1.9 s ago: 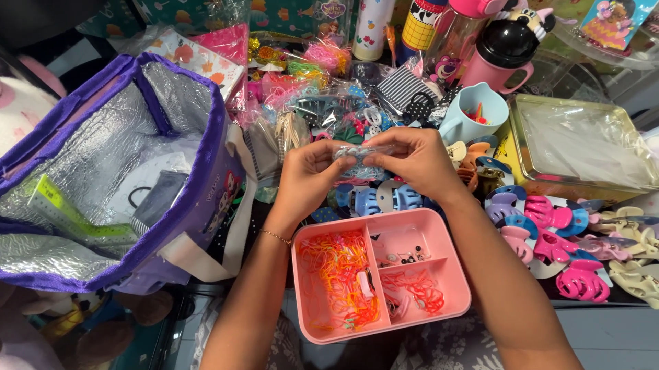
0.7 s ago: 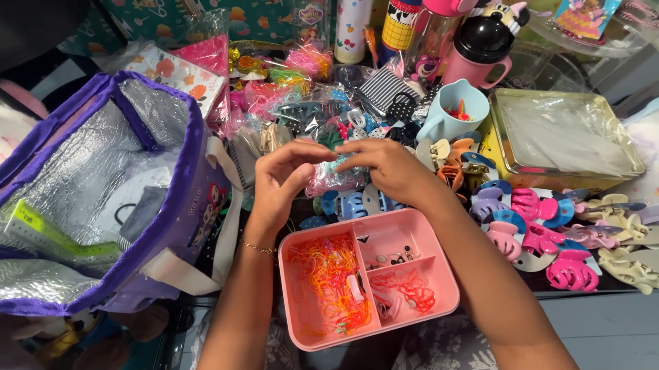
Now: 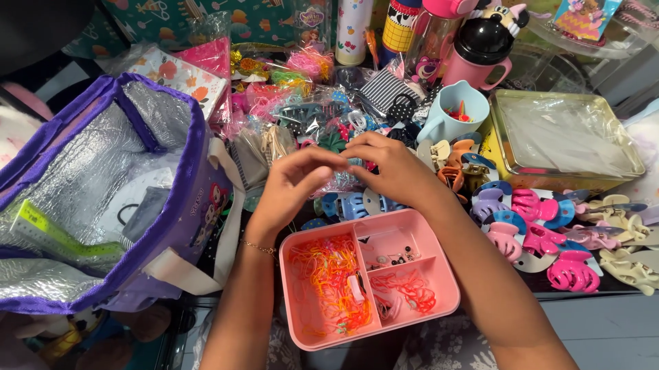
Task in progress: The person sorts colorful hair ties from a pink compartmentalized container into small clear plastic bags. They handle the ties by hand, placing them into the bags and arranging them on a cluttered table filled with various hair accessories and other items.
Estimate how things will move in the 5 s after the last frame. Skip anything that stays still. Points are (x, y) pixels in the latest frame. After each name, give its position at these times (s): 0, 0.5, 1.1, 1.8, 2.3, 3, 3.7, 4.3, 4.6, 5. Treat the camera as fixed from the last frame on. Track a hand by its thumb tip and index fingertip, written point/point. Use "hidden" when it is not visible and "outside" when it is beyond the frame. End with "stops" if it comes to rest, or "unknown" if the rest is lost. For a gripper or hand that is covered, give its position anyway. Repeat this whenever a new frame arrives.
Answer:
clear bag of blue and pink hair ties: (338, 179) (339, 169) (331, 166) (339, 175) stops
small clear plastic bag: hidden hidden hidden hidden hidden (550, 130) (562, 125) (635, 89) outside (645, 82)
left hand: (334, 170)/(347, 160) (352, 202)/(356, 191) (372, 215)/(377, 202) (374, 216)/(394, 214) (374, 215)/(393, 215) (374, 216)/(389, 216) (374, 216)/(387, 218) (479, 184)/(504, 135) (609, 107)/(562, 67) (553, 111)/(554, 109)
right hand: (351, 167)/(341, 158) (350, 167)/(340, 159) (349, 166)/(341, 159) (448, 107)/(444, 86) (591, 119)/(590, 116) (529, 124)/(540, 108) (561, 103)/(577, 99) outside outside outside

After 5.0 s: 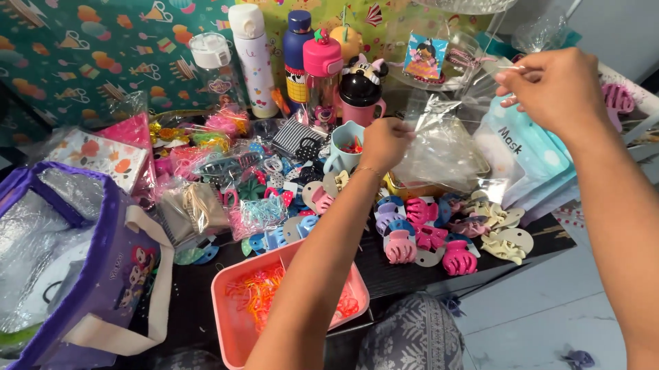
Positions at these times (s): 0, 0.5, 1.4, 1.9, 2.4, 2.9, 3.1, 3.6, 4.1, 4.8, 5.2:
small clear plastic bag: (453, 108) (442, 113) (440, 113) (444, 112) (471, 75) (337, 170) (291, 200) (270, 255) (272, 250) (253, 247) (244, 263)
left hand: (411, 135)/(413, 133) (401, 136)/(401, 137) (397, 139)/(398, 139) (402, 140)/(403, 140) (422, 125)/(390, 102) (329, 201)/(331, 163) (280, 223)/(276, 203) (265, 294)/(279, 263) (261, 279)/(266, 264) (246, 258)/(242, 247) (255, 293)/(253, 234)
right hand: (499, 74)/(502, 83) (482, 107)/(484, 82) (493, 98)/(487, 100) (510, 92)/(494, 90) (513, 53)/(511, 44) (358, 180)/(338, 145) (314, 187)/(317, 166) (285, 257)/(269, 241) (285, 230)/(274, 205) (255, 267)/(257, 261) (251, 286)/(246, 286)

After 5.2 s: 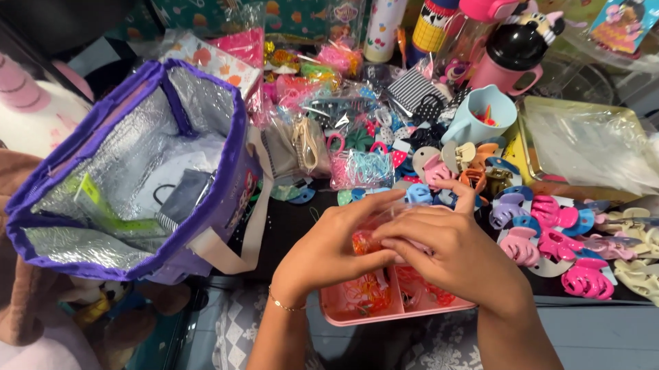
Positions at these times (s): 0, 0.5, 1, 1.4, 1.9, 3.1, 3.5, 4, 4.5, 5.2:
small clear plastic bag: (386, 218) (381, 231) (346, 189) (343, 192) (344, 193) (349, 194) (363, 199) (369, 197) (362, 198) (360, 199)
small pinch of hair ties: hidden hidden hidden (340, 276) (373, 242) (372, 262) (408, 208) (388, 213) hidden hidden
left hand: (399, 254)/(405, 190) (393, 287)/(408, 193) (366, 197)/(349, 148) (367, 198)/(352, 154) (367, 197)/(358, 159) (371, 201)/(367, 165) (377, 209)/(375, 170) (383, 214)/(379, 174) (376, 208)/(376, 175) (376, 207)/(377, 176)
right hand: (389, 245)/(379, 243) (392, 252)/(374, 252) (383, 261)/(355, 237) (364, 278)/(344, 269) (384, 246)/(368, 231) (375, 267)/(372, 252) (414, 206)/(420, 207) (393, 220)/(394, 212) (363, 271)/(365, 268) (392, 253)/(380, 253)

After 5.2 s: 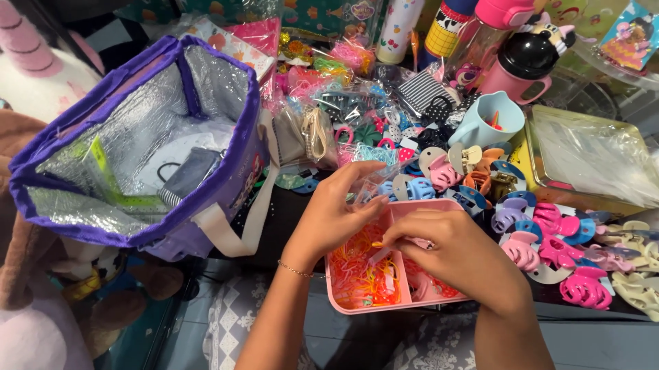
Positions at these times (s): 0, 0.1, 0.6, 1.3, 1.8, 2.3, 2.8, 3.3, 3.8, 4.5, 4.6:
small pinch of hair ties: (379, 245) (379, 245) (383, 237) (406, 209) hidden hidden hidden hidden hidden hidden hidden
right hand: (397, 247)/(386, 246) (391, 243)/(386, 245) (394, 241)/(382, 234) (419, 210)/(415, 209) (386, 227)/(400, 207) (367, 257)/(359, 256) (357, 266)/(359, 260) (378, 255)/(363, 239) (402, 234)/(395, 229) (402, 209)/(397, 199) (388, 228)/(394, 225)

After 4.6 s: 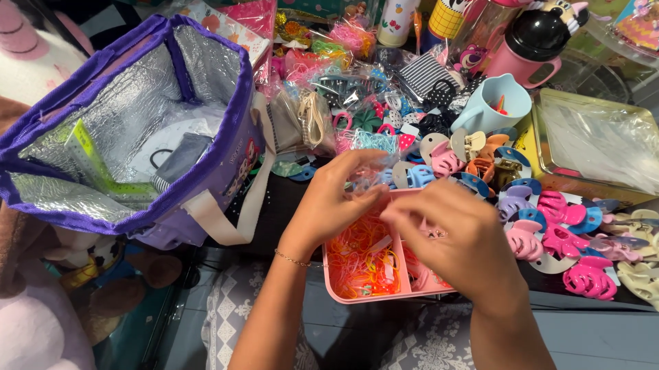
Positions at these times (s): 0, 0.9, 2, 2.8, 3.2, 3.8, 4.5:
right hand: (385, 215)/(391, 212) (399, 231)/(394, 214) (372, 249)/(360, 249) (367, 242)/(370, 242) (415, 191)/(419, 186) (394, 198)/(399, 197) (369, 247)/(365, 247)

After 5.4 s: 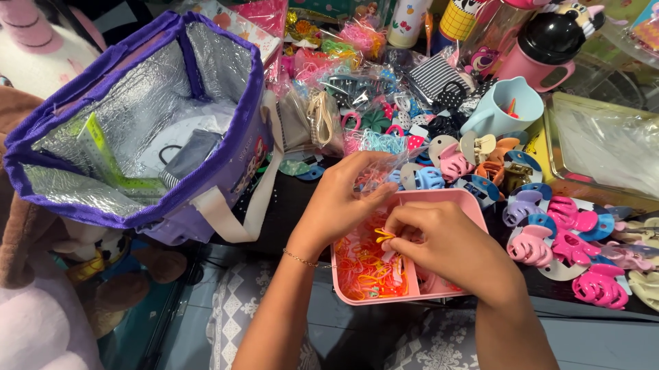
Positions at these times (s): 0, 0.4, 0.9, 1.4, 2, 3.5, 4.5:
small clear plastic bag: (378, 176) (377, 176) (377, 175) (387, 182) (383, 177) (381, 180) (389, 186)
small pinch of hair ties: (385, 235) (386, 232) (391, 226) (402, 183) hidden hidden hidden
left hand: (394, 185)/(395, 162) (395, 186)/(394, 160) (394, 187)/(396, 161) (395, 195)/(403, 168) (399, 191)/(399, 164) (398, 192)/(398, 161) (398, 206)/(405, 170)
right hand: (389, 241)/(391, 242) (394, 234)/(391, 234) (397, 230)/(396, 229) (410, 197)/(406, 175) (428, 228)/(414, 235) (396, 241)/(394, 239) (425, 186)/(414, 191)

